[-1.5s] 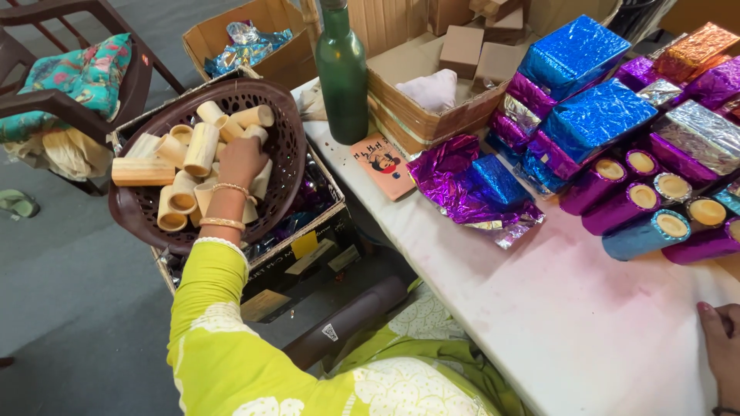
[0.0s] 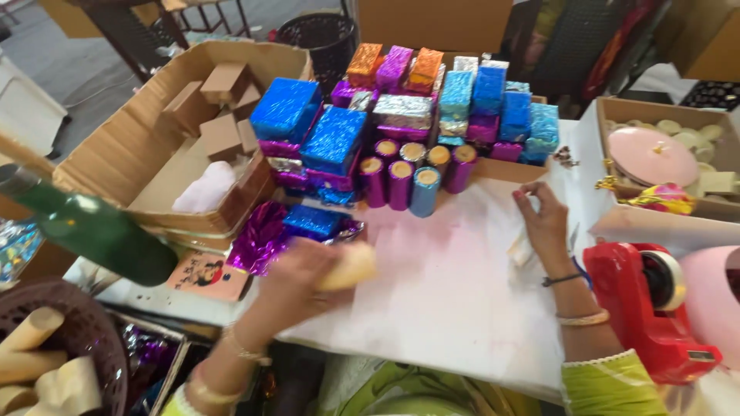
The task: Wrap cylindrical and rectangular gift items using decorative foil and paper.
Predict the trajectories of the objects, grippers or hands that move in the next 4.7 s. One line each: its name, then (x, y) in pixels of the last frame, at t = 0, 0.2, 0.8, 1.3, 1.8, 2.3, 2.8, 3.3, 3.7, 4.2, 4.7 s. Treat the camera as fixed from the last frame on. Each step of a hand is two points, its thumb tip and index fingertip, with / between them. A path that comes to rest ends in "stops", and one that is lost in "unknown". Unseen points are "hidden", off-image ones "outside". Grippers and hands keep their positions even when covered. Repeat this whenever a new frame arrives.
bamboo cylinder cup: (347, 267) (443, 278) (472, 226) (467, 226) stops
left hand: (335, 290)/(337, 250) (426, 289)/(445, 261) (497, 313)/(499, 314) (464, 311)/(453, 309) (478, 322)/(481, 323) (479, 324)/(479, 326) (480, 325)/(483, 326) (480, 328)/(484, 326) (481, 330)/(482, 330) (484, 331)/(488, 329) (484, 335)/(482, 334)
right hand: (515, 193)/(521, 192) (498, 199)/(496, 194) (472, 234)/(465, 212) (470, 233)/(463, 213) (469, 234)/(461, 214) stops

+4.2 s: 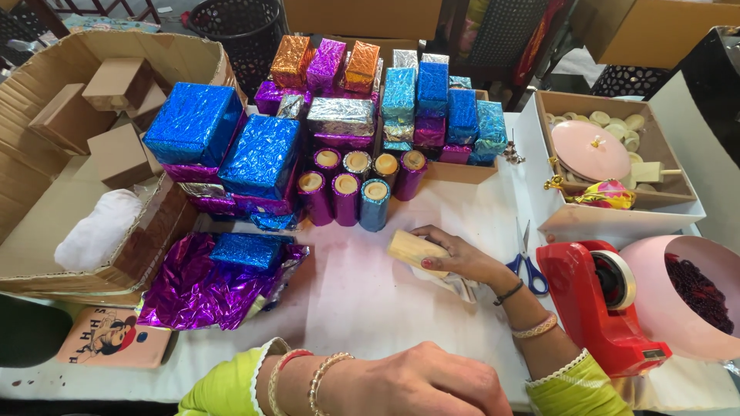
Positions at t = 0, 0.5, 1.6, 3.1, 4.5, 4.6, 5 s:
bamboo cylinder cup: (417, 252) (416, 251) (474, 203) (470, 204) (416, 239) (411, 247) (422, 246)
small white wiping cloth: (456, 283) (456, 283) (456, 242) (453, 243) (430, 228) (411, 232) (439, 215)
left hand: outside outside outside outside (404, 214)/(410, 205) (402, 218)/(410, 210) (422, 231)/(419, 216)
right hand: (423, 266)/(411, 237) (422, 266)/(410, 236) (462, 224)/(468, 188) (456, 221)/(468, 184) (421, 234)/(424, 206) (408, 245)/(408, 212) (444, 231)/(424, 215)

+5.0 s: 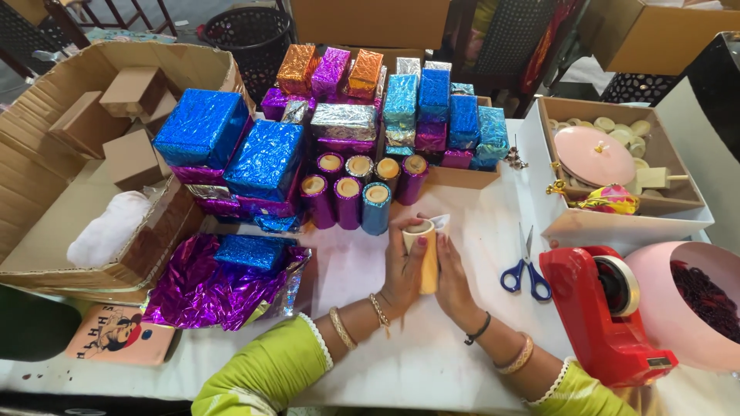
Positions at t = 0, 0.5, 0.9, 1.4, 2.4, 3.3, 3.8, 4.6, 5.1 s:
bamboo cylinder cup: (423, 254) (441, 248) (444, 249) (437, 245) (437, 245) (452, 269) (450, 266) (425, 242) (428, 238)
small white wiping cloth: (439, 223) (457, 218) (446, 223) (456, 235) (455, 242) (491, 224) (453, 224) (449, 242) (451, 230)
left hand: (423, 239)/(420, 224) (461, 271)/(439, 226) (461, 264)/(444, 233) (456, 267)/(449, 230) (451, 269)/(447, 236) (463, 276)/(473, 266) (466, 274)/(467, 243) (445, 242)/(426, 204) (452, 247)/(436, 203)
right hand: (445, 239)/(425, 224) (472, 228)/(448, 238) (473, 227)/(465, 219) (454, 238)/(452, 232) (445, 241)/(448, 228) (535, 215)/(504, 209) (476, 224)/(445, 228) (414, 279)/(424, 239) (411, 273)/(421, 235)

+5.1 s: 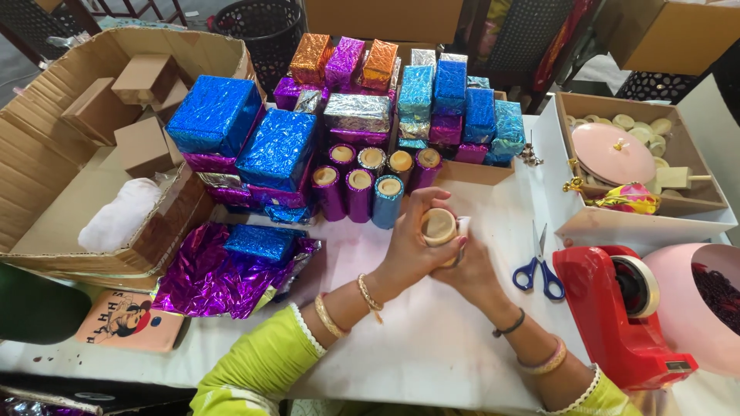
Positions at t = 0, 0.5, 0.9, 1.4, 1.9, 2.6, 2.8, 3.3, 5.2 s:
small white wiping cloth: (464, 226) (457, 238) (452, 246) (489, 218) (473, 220) (465, 216) (467, 212) (464, 210) (473, 238)
left hand: (466, 243)/(451, 198) (463, 248)/(445, 205) (450, 229)/(432, 196) (461, 244)/(445, 214) (454, 229)/(441, 203) (336, 261)/(326, 249) (219, 303)/(206, 299) outside unknown
right hand: (422, 269)/(434, 230) (424, 270)/(428, 260) (429, 269)/(432, 253) (520, 202)/(492, 208) (489, 209)/(468, 214) (486, 205)/(468, 213) (483, 199)/(469, 207) (479, 200)/(464, 205) (476, 228)/(462, 239)

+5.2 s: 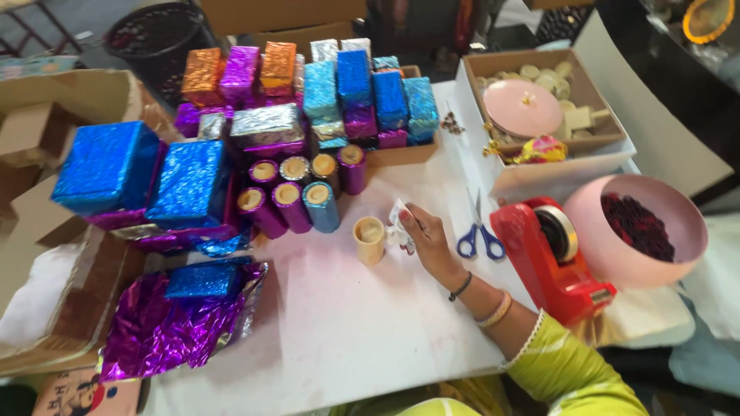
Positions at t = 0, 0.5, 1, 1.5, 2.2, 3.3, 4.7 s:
small white wiping cloth: (400, 225) (397, 223) (384, 221) (405, 198) (405, 214) stops
light blue foil sheet: hidden hidden hidden outside outside (341, 317) (457, 262)
right hand: (404, 214)/(395, 226) (401, 210)/(391, 224) (387, 208)/(378, 220) (412, 194)/(414, 197) (392, 220)/(395, 202) (372, 294)/(369, 273) (491, 254)/(496, 238)

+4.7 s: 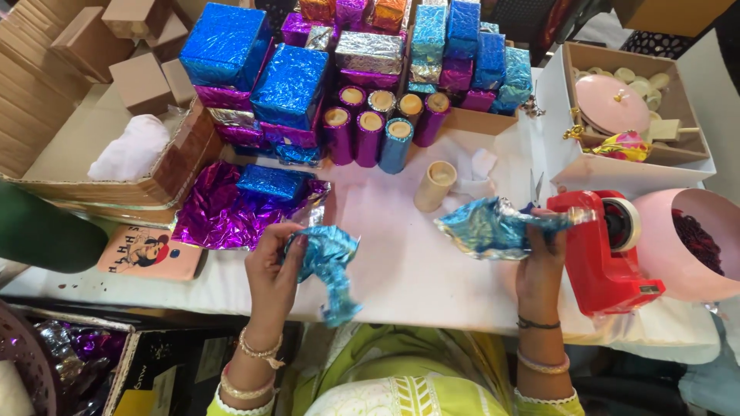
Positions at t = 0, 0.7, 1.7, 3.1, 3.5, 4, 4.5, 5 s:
light blue foil sheet: (497, 229) (439, 269) (419, 274) (443, 218) (439, 196) (422, 202) (430, 202) (428, 222)
small light blue foil scrap: (327, 263) (145, 282) (63, 370) (63, 370) hidden hidden hidden hidden
left hand: (302, 238)/(302, 234) (144, 321)/(142, 300) (100, 365)/(118, 373) (431, 197)/(446, 163) (413, 184)/(410, 147) (396, 185)/(395, 168) (387, 193)/(420, 188) (398, 210)/(398, 197)
right hand: (535, 226)/(543, 212) (451, 237)/(445, 235) (431, 243)/(428, 239) (461, 180)/(462, 165) (452, 168)/(458, 152) (448, 185)/(464, 159) (451, 175)/(456, 157) (454, 178)/(467, 158)

